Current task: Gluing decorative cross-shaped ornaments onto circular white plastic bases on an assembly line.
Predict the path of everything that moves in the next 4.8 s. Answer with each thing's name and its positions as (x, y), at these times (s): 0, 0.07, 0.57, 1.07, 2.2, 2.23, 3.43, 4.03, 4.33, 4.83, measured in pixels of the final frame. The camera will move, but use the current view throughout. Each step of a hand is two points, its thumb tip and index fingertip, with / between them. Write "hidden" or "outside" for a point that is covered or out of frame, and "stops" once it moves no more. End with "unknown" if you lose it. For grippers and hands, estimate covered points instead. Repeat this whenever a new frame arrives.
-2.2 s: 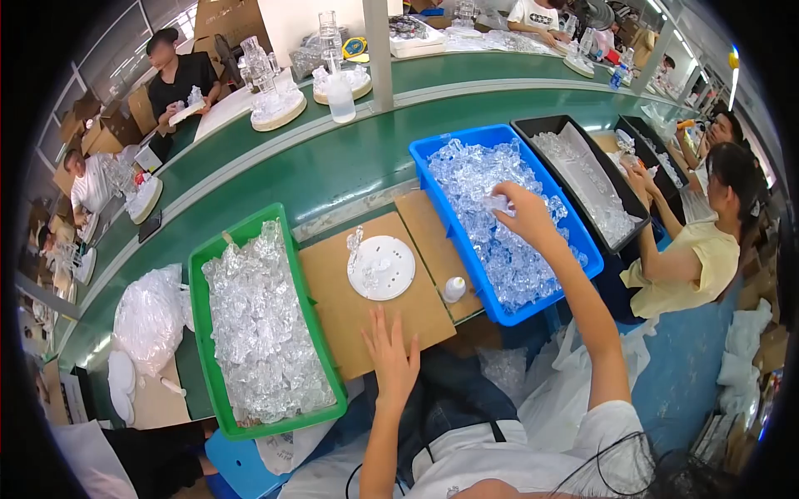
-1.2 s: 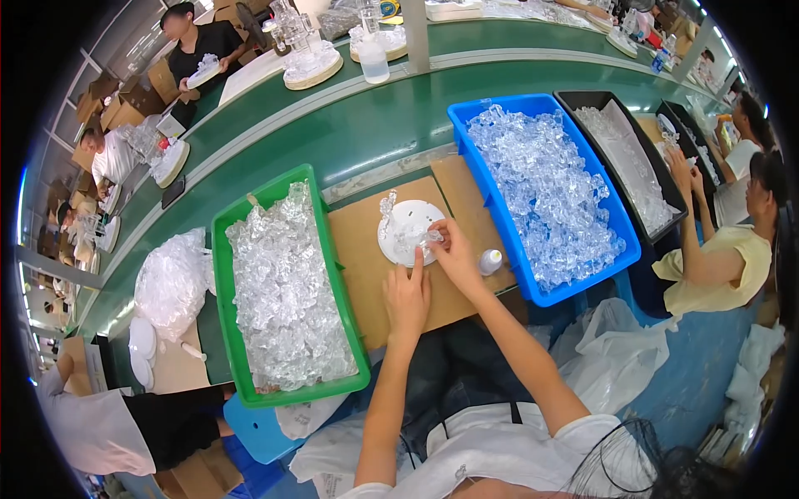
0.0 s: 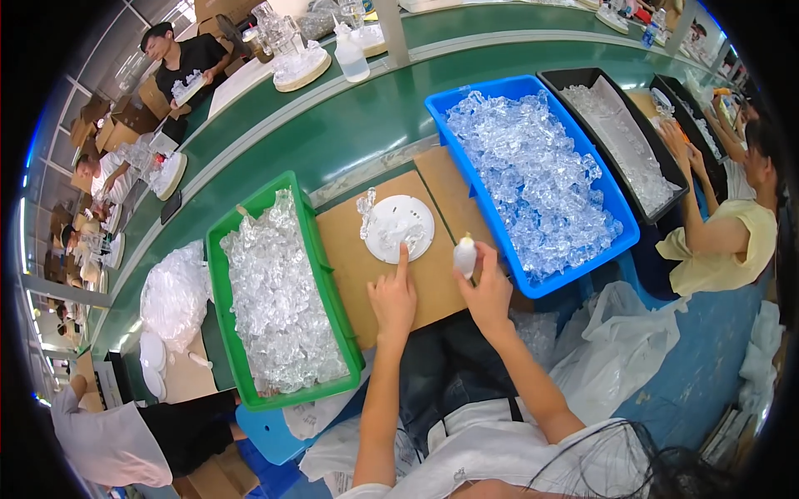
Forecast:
small glue bottle with yellow tip: (464, 257) (457, 266) (438, 266) (430, 282) (428, 285) (428, 284) (425, 290) (416, 292) (416, 291) (463, 224)
left hand: (405, 275)/(403, 243) (406, 274)/(403, 243) (404, 277)/(402, 245) (399, 281)/(402, 244) (401, 283)/(402, 247) (399, 283)/(398, 249) (399, 308)/(397, 284) (400, 311)/(396, 289) (401, 310)/(398, 288) (388, 274)/(374, 257)
right hand: (461, 266)/(480, 244) (454, 275)/(473, 253) (432, 278)/(442, 259) (424, 292)/(435, 275) (423, 296)/(433, 278) (423, 297)/(433, 278) (424, 301)/(432, 282) (419, 301)/(424, 282) (421, 299)/(426, 278) (455, 237)/(476, 217)

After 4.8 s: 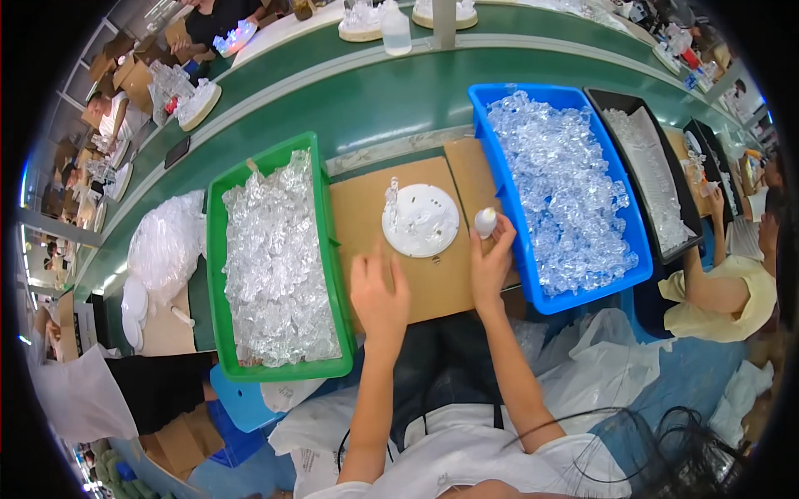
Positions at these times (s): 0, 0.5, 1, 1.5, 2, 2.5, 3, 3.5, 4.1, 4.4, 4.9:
round white plastic base with upright clear ornament: (421, 221) (408, 172) (515, 51) stops
left hand: (399, 259)/(387, 239) (378, 148)/(364, 151) (358, 103)/(338, 91) (356, 199)/(348, 171) (350, 202)/(343, 177) stops
right hand: (473, 234)/(497, 218) (475, 309)/(496, 278) (485, 343)/(487, 322) (490, 149)/(494, 135) (508, 133)/(507, 120) unknown

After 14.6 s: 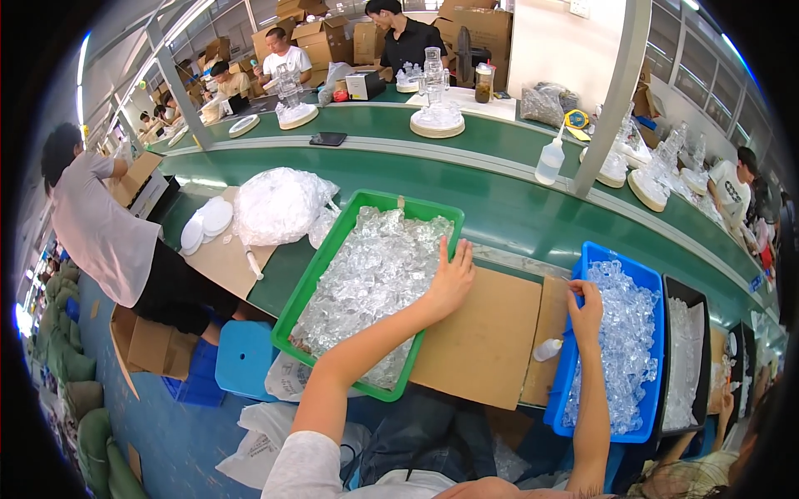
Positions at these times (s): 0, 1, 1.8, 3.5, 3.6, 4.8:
right hand: (573, 293)/(574, 286) (357, 389)/(357, 363) outside (462, 476)/(462, 473) (461, 477)/(462, 474) (501, 474)/(501, 473)

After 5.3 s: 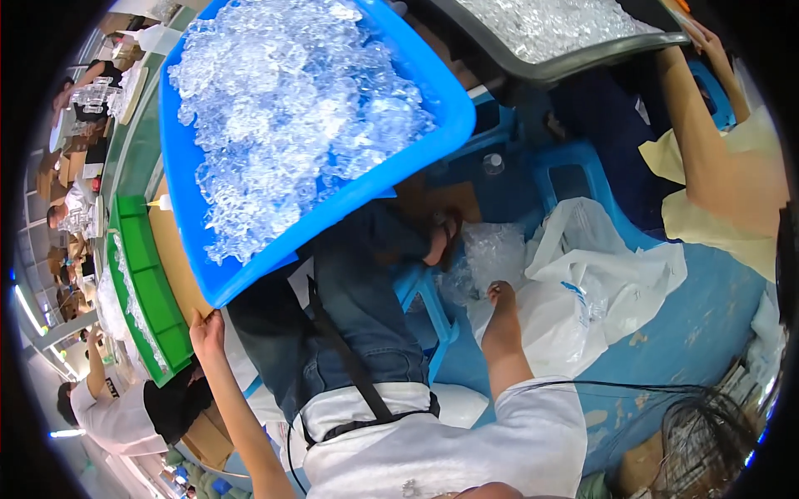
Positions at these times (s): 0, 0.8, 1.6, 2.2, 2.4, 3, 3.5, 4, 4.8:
clear bag of transparent plastic parts: (493, 254) (480, 257) (464, 244) (471, 258) (474, 261) outside (96, 379) (137, 351) (103, 371)
left hand: (174, 320)/(179, 307) (172, 321)/(174, 311) (172, 333)/(178, 322) (194, 313)/(197, 301) (211, 315)/(218, 298) (231, 392)/(216, 355) (124, 398)/(127, 360) (118, 363)/(124, 353) (116, 375)/(110, 378)
right hand: (459, 290)/(468, 292) (468, 274)/(468, 276) (484, 265)/(480, 261) (504, 256)/(507, 264) (525, 253)/(527, 267) unknown

